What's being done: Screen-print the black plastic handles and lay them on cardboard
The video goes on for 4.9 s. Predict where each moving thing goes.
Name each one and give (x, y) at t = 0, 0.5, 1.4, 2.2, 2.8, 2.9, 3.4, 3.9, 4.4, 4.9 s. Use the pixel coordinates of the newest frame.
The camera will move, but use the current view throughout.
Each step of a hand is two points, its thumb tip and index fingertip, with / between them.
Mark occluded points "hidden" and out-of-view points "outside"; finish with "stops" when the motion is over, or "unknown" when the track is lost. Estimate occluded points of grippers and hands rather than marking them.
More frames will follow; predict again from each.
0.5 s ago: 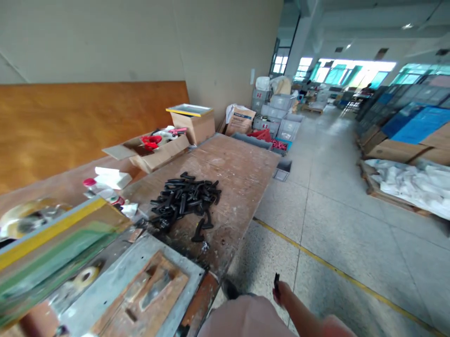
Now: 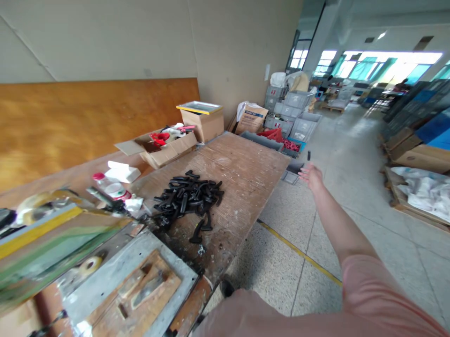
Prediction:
screen-printing frame with green mesh: (56, 248) (37, 258) outside (100, 298) (110, 312) (112, 312) (110, 314) outside outside outside
small wooden squeegee: (87, 277) (87, 277) (87, 277) (87, 277) (99, 293) (117, 308) (107, 310) (30, 259) stops
black plastic handle: (207, 222) (205, 223) (128, 298) hidden hidden hidden hidden (130, 296) outside outside
black plastic handle: hidden hidden hidden hidden hidden hidden hidden hidden (170, 256) (174, 237)
right hand: (311, 164)/(304, 167) (208, 216)/(199, 216) (128, 303)/(124, 307) (142, 226)/(142, 223) (114, 301)/(114, 302) (123, 303)/(123, 309) (112, 317)/(102, 320) (132, 238)/(142, 235) outside (182, 236)/(176, 237)

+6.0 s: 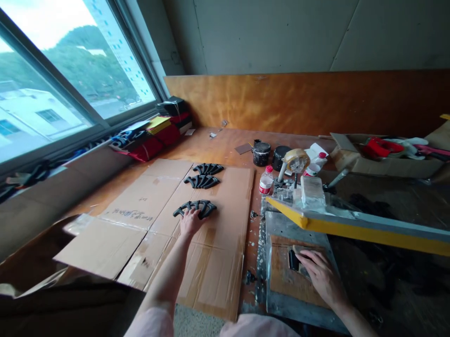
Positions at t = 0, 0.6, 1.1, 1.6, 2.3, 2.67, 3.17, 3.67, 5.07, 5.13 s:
screen-printing frame with green mesh: (352, 217) (352, 217) (354, 260) (309, 267) (311, 268) (351, 277) (375, 228) stops
small wooden squeegee: (313, 192) (313, 192) (313, 192) (304, 241) (315, 271) (310, 196) stops
nested bunch of black plastic handles: (200, 208) (199, 198) stops
black plastic handle: (181, 212) (184, 201) stops
black plastic handle: (298, 259) (297, 258) (312, 268) hidden hidden hidden (303, 263) hidden hidden hidden
black plastic handle: hidden hidden hidden hidden hidden hidden (428, 318) (394, 298) (320, 276) (321, 277)
left hand: (207, 218)/(201, 211) (223, 201)/(220, 195) (276, 231)/(280, 232) (270, 264)/(261, 250) (271, 265)/(262, 252) (270, 241)/(272, 235) (311, 275)/(313, 281) unknown
right hand: (306, 263)/(295, 255) (292, 268)/(287, 246) (341, 273)/(331, 261) (305, 249)/(304, 244) (313, 276)/(305, 269) (352, 216)/(347, 206) (308, 271)/(309, 271) (390, 294)/(378, 289) (304, 264)/(309, 260) (306, 263)/(310, 260)

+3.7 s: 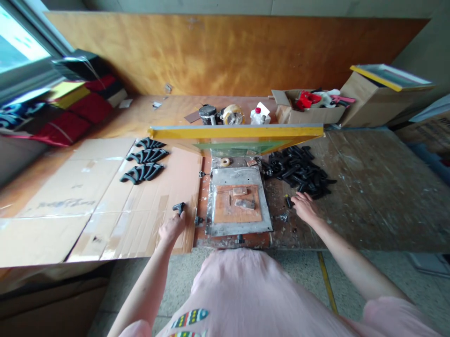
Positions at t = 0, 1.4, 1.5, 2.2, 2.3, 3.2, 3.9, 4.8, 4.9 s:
screen-printing frame with green mesh: (237, 143) (237, 143) (237, 143) (237, 143) (237, 143) (237, 143) (237, 143) (237, 182) (240, 197)
black plastic handle: (290, 201) (235, 198) (236, 198) (330, 175) (331, 165) hidden hidden hidden hidden
black plastic handle: hidden hidden hidden hidden hidden (285, 154) (275, 176) hidden hidden
right hand: (295, 202)/(289, 202) (237, 198)/(243, 196) (238, 197)/(244, 195) (320, 173)/(322, 173) (324, 162)/(324, 162) (279, 168)/(277, 158) (273, 176)/(273, 175) (258, 194)/(255, 192) (267, 177)/(264, 172)

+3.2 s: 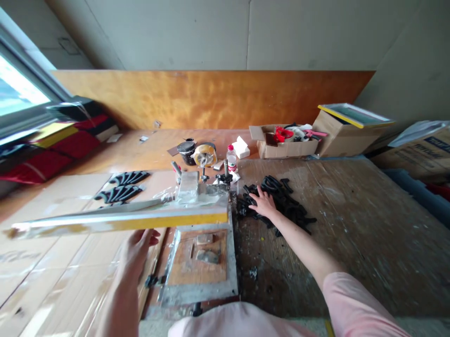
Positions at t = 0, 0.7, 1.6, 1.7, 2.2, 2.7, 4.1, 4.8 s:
screen-printing frame with green mesh: (151, 213) (151, 213) (176, 248) (193, 254) (198, 250) (201, 248) (215, 180) (209, 194)
small wooden squeegee: (188, 185) (188, 185) (188, 185) (188, 185) (176, 267) (176, 262) hidden (163, 199)
black plastic handle: (253, 195) (226, 233) hidden hidden hidden hidden (100, 284) (96, 290)
black plastic handle: hidden hidden hidden hidden hidden hidden (252, 236) (188, 261)
right hand: (250, 208)/(249, 196) (233, 227)/(235, 224) (215, 250)/(214, 246) (224, 229)/(224, 221) (195, 259)/(193, 261) (186, 261)/(183, 255) (254, 235)/(252, 233) (182, 279)/(180, 267)

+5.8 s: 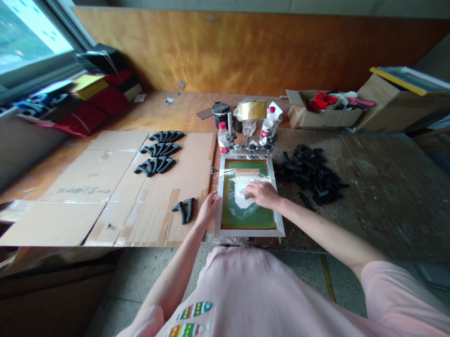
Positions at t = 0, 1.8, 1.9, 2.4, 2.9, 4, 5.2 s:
screen-printing frame with green mesh: (248, 195) (265, 138) (265, 138) (260, 138) (249, 195) (253, 188) (261, 138)
small wooden squeegee: (249, 192) hidden hidden hidden (247, 134) stops
black plastic handle: (305, 199) (291, 184) (278, 188) (255, 195) hidden hidden (162, 223)
left hand: (220, 197)/(219, 193) (183, 207)/(181, 217) (183, 207)/(181, 217) (195, 138)/(212, 146) (221, 203)/(217, 194) (204, 180)/(216, 181) (163, 223)/(165, 229)
right hand: (251, 198)/(249, 200) (287, 190)/(285, 181) (276, 190)/(274, 183) (240, 210)/(236, 199) (261, 173)/(262, 161) (273, 151)/(274, 146) (286, 170)/(283, 162)

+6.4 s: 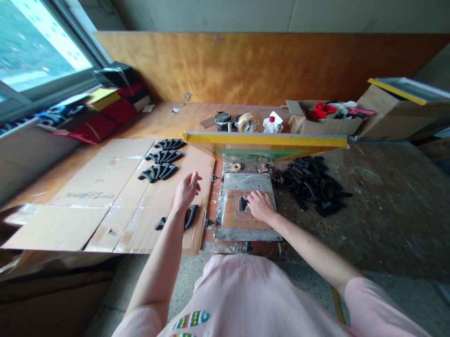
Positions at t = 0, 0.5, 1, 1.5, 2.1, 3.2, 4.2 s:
screen-printing frame with green mesh: (258, 149) (253, 190) (248, 202) (248, 203) (257, 170) (280, 146) (280, 146)
small wooden squeegee: (247, 142) (247, 142) (247, 190) (248, 213) (249, 152) hidden hidden
black plastic handle: (161, 224) (161, 224) (161, 224) (161, 224) (161, 224) (161, 224) (152, 216)
black plastic handle: (245, 203) hidden hidden hidden (251, 204) (161, 229) (156, 228)
black plastic handle: hidden hidden hidden hidden hidden (298, 198) (242, 203)
left hand: (197, 172)/(201, 180) (201, 179)/(214, 180) (221, 207)/(218, 199) (220, 208)/(218, 201) (202, 163)/(213, 164) (168, 227)/(171, 235) (190, 223)/(181, 218)
right hand: (247, 204)/(247, 201) (265, 204)/(263, 203) (249, 197)/(247, 196) (250, 210)/(246, 211) (271, 177)/(274, 177) (295, 201)/(299, 200) (248, 206)/(241, 202)

